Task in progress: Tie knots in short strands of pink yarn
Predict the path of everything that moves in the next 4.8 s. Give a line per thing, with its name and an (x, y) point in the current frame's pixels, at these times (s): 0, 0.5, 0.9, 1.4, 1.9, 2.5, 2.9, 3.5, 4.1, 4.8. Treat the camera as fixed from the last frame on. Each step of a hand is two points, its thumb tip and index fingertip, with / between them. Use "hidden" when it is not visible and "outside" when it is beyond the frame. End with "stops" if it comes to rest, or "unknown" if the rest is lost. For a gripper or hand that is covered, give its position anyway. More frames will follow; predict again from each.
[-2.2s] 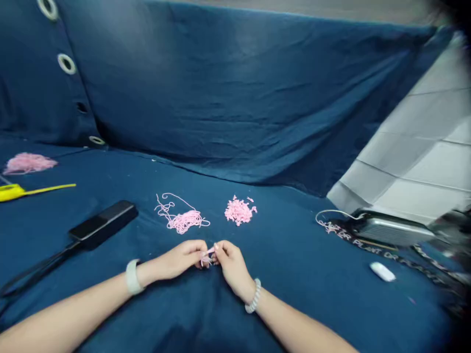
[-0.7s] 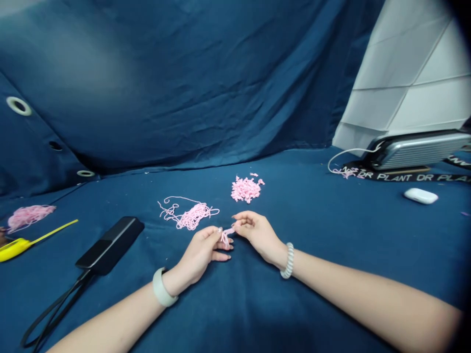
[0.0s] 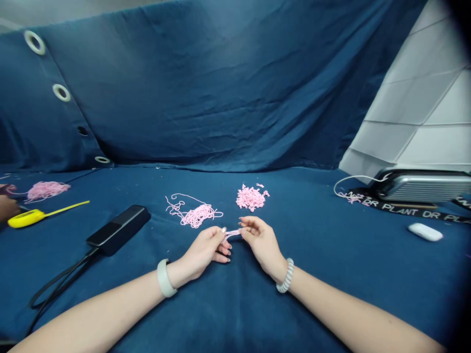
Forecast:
short pink yarn strand: (233, 233) (229, 237) (226, 233) (232, 236) (233, 231) (235, 223) (223, 229) (220, 236) stops
left hand: (229, 227)/(227, 240) (232, 231)/(229, 239) (229, 224)/(227, 239) (227, 224)/(227, 239) (226, 227)/(228, 232) (213, 219)/(218, 222) (205, 213)/(208, 219) (227, 232)/(230, 223) (223, 227)/(223, 221) (223, 229)/(217, 226)
right hand: (240, 229)/(241, 218) (229, 232)/(228, 233) (228, 235)/(226, 243) (236, 224)/(239, 238) (241, 217)/(242, 232) (246, 215)/(247, 229) (241, 217)/(241, 229) (219, 246)/(217, 258) (220, 244)/(222, 258) (228, 235)/(224, 230)

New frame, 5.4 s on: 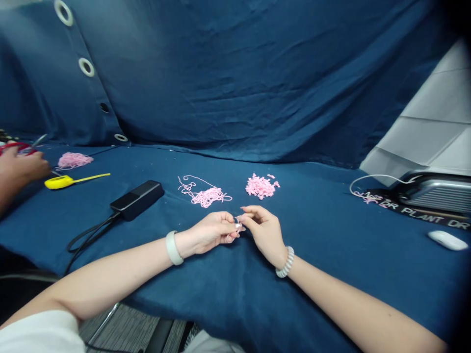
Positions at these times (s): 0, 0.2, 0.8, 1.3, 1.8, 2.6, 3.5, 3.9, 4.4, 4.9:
left hand: (242, 226)/(232, 224) (243, 229)/(231, 226) (243, 230)/(227, 226) (241, 225)/(235, 221) (238, 222)/(237, 222) (242, 226)/(238, 233) (243, 225)/(237, 233) (243, 226)/(235, 233) (243, 224)/(238, 233) (232, 213)/(232, 213)
right hand: (239, 216)/(240, 209) (240, 217)/(240, 210) (234, 220)/(239, 229) (241, 211)/(242, 220) (239, 217)/(238, 219) (241, 212)/(236, 216) (238, 219)/(241, 226) (243, 215)/(234, 213) (240, 218)/(242, 222) (242, 206)/(243, 215)

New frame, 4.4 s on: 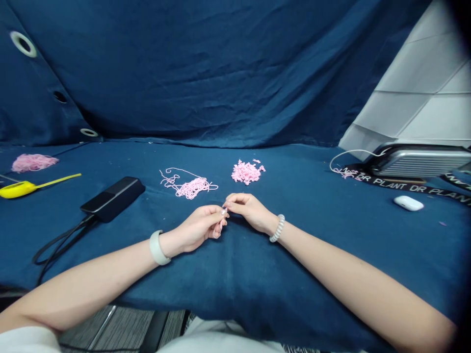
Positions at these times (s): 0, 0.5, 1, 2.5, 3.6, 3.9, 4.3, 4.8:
short pink yarn strand: (224, 210) (221, 214) (225, 213) (225, 212) (224, 212) (224, 214) (223, 222) (231, 208)
left hand: (229, 212)/(224, 221) (217, 202)/(218, 202) (229, 213)/(220, 221) (230, 214)/(227, 222) (228, 215)/(224, 225) (230, 217)/(225, 229) (231, 216)/(228, 228) (230, 217)/(229, 227)
right hand: (225, 206)/(227, 210) (227, 194)/(229, 203) (225, 197)/(228, 207) (228, 198)/(227, 203) (223, 211)/(219, 210) (222, 215)/(215, 210) (220, 211)/(220, 215) (240, 184)/(238, 195)

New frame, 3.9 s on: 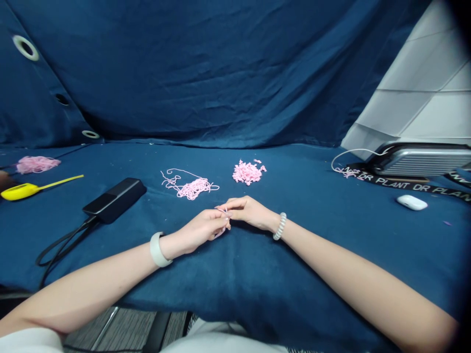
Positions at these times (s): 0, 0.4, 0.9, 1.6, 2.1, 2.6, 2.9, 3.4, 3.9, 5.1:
short pink yarn strand: (226, 215) (225, 223) (233, 208) (218, 210) (217, 210) (220, 207) (222, 216) (224, 220) (223, 217) (226, 213)
left hand: (231, 218)/(227, 229) (232, 217)/(230, 229) (231, 218)/(230, 228) (215, 206)/(219, 212) (218, 204)/(215, 192) (225, 211)/(222, 216) (228, 220)/(230, 220) (232, 220)/(230, 230) (232, 219)/(229, 231) (229, 219)/(229, 225)
right hand: (224, 216)/(216, 211) (222, 212)/(222, 216) (242, 185)/(239, 196) (218, 218)/(220, 223) (229, 203)/(224, 209) (227, 204)/(222, 209) (223, 208)/(221, 215) (220, 211)/(218, 218) (222, 216)/(211, 213) (232, 201)/(233, 211)

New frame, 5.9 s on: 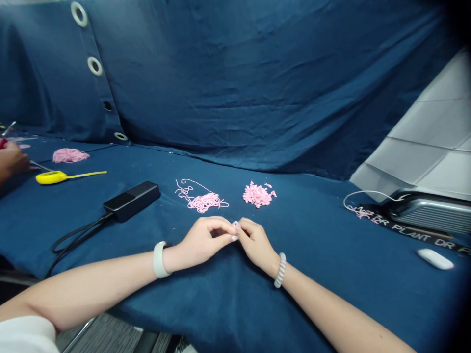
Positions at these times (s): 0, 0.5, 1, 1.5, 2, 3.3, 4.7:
short pink yarn strand: (235, 226) (235, 227) (232, 238) (236, 238) (233, 233) (232, 234) hidden
left hand: (236, 236)/(238, 237) (237, 228)/(235, 233) (241, 245)/(233, 247) (241, 241)/(236, 243) (236, 231)/(232, 236) (235, 233)/(227, 236) (226, 219)/(221, 223)
right hand: (234, 226)/(237, 240) (240, 223)/(240, 233) (234, 235)/(230, 241) (234, 227)/(238, 246) (234, 230)/(235, 239) (234, 238)/(228, 239) (236, 239)/(235, 243)

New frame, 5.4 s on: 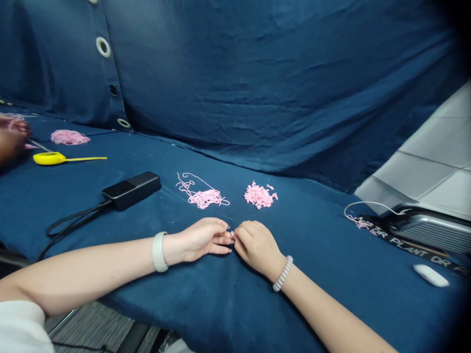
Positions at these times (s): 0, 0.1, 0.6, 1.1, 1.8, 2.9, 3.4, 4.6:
short pink yarn strand: hidden hidden hidden hidden hidden hidden (224, 201) (241, 188)
left hand: (234, 227)/(230, 228) (237, 229)/(233, 230) (239, 231)/(238, 232) (238, 229)/(235, 231) (238, 228)/(234, 228) (229, 215)/(231, 221) (221, 203)/(222, 206) (236, 198)/(235, 185)
right hand: (237, 235)/(237, 241) (239, 233)/(236, 238) (241, 231)/(237, 235) (240, 229)/(238, 236) (236, 227)/(235, 235) (277, 187)/(275, 183) (224, 205)/(225, 207) (242, 177)/(243, 187)

